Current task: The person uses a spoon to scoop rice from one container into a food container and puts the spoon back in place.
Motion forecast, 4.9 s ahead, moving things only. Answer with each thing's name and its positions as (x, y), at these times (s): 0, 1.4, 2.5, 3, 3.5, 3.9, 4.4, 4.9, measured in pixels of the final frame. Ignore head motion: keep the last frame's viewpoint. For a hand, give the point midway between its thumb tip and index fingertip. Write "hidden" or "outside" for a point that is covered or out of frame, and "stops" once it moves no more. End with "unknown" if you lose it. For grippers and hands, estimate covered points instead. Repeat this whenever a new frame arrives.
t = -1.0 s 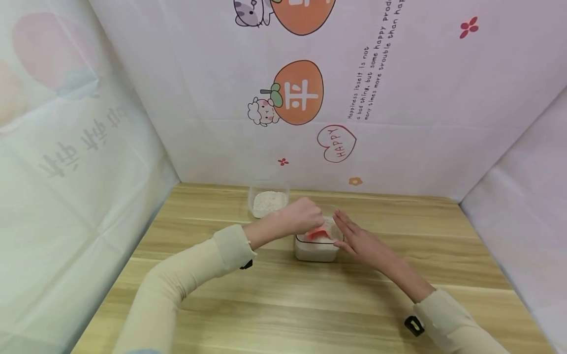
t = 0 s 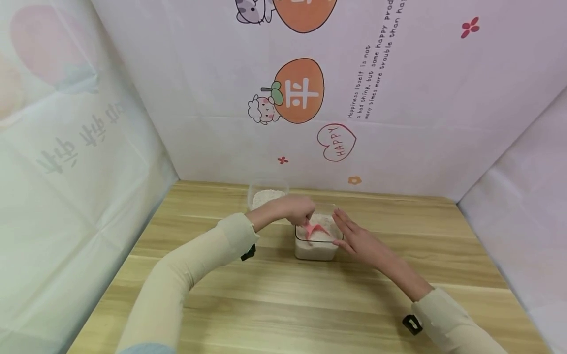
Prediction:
pink plastic scoop: (314, 230) (308, 226) (295, 211) (288, 206) (269, 199) (258, 195) (247, 193) (245, 191)
left hand: (307, 221) (296, 225) (281, 216) (273, 212) (257, 206) (248, 202) (238, 201) (239, 199)

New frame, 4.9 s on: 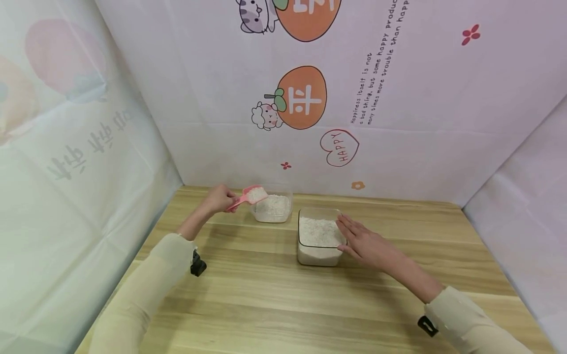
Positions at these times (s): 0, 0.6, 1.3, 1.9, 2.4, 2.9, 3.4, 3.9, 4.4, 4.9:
pink plastic scoop: (249, 196) (250, 193) (252, 192) (253, 192) (253, 192) (253, 192) (255, 192) (256, 193) (256, 194) (272, 195)
left hand: (242, 204) (244, 202) (245, 201) (244, 200) (243, 199) (243, 198) (245, 198) (246, 197) (246, 198) (262, 199)

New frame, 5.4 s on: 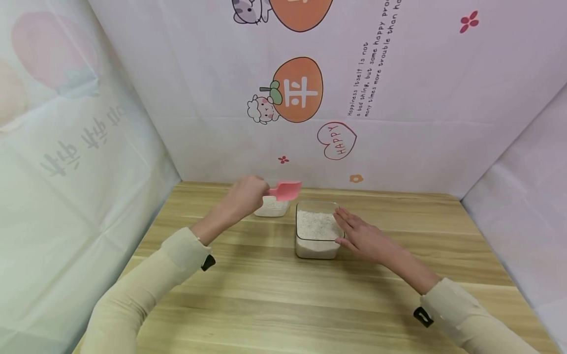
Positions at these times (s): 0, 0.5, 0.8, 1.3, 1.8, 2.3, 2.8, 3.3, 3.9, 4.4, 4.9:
pink plastic scoop: (283, 191) (301, 200) (309, 206) (313, 215) (317, 223) (311, 225) (311, 225) (311, 225) (314, 223) (309, 219) (307, 213)
left hand: (271, 194) (286, 199) (301, 208) (312, 215) (318, 222) (315, 217) (313, 215) (303, 217) (301, 221) (295, 219) (291, 216)

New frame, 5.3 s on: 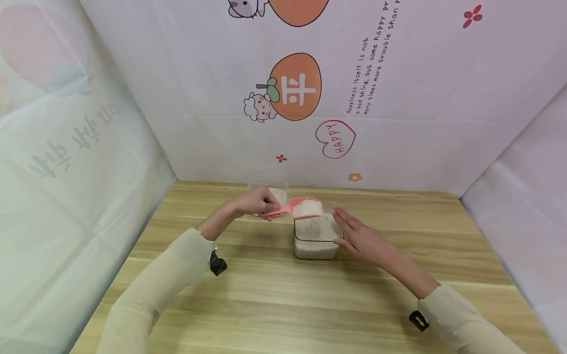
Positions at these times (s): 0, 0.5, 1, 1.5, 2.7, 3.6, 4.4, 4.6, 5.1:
pink plastic scoop: (298, 207) (284, 203) (266, 197) (254, 193) (248, 192) (251, 188) stops
left hand: (283, 213) (268, 211) (254, 205) (246, 200) stops

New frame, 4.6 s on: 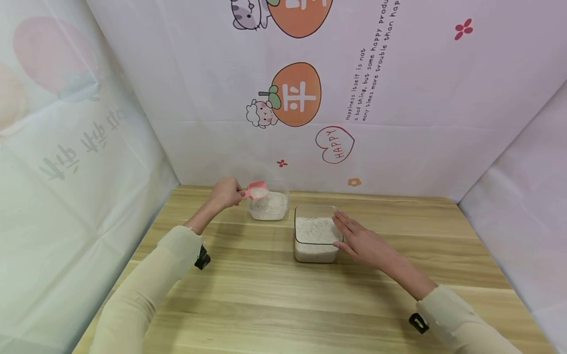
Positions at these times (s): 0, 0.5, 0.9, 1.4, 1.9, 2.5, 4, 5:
pink plastic scoop: (254, 191) (254, 191) (254, 192) (252, 193) (251, 195) (249, 196) (293, 201) (323, 224)
left hand: (248, 199) (245, 199) (244, 199) (244, 200) (241, 200) (239, 199) (281, 204) (319, 220)

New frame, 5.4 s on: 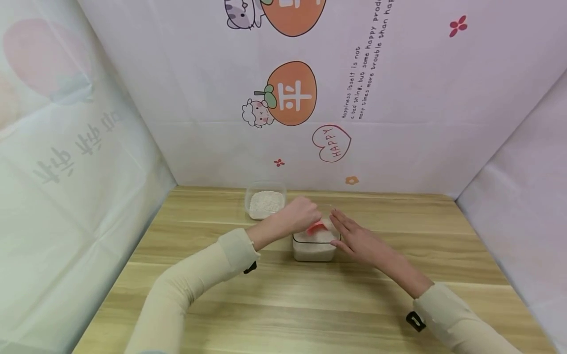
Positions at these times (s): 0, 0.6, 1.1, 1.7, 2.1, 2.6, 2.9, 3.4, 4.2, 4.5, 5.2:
pink plastic scoop: (316, 228) (312, 232) (311, 230) (303, 225) (299, 219) (295, 211) (294, 210) (289, 208) (266, 202) (256, 201) (252, 200)
left hand: (314, 219) (310, 221) (307, 221) (292, 221) (285, 218) (283, 215) (282, 215) (275, 213) (253, 210) (246, 208) (243, 205)

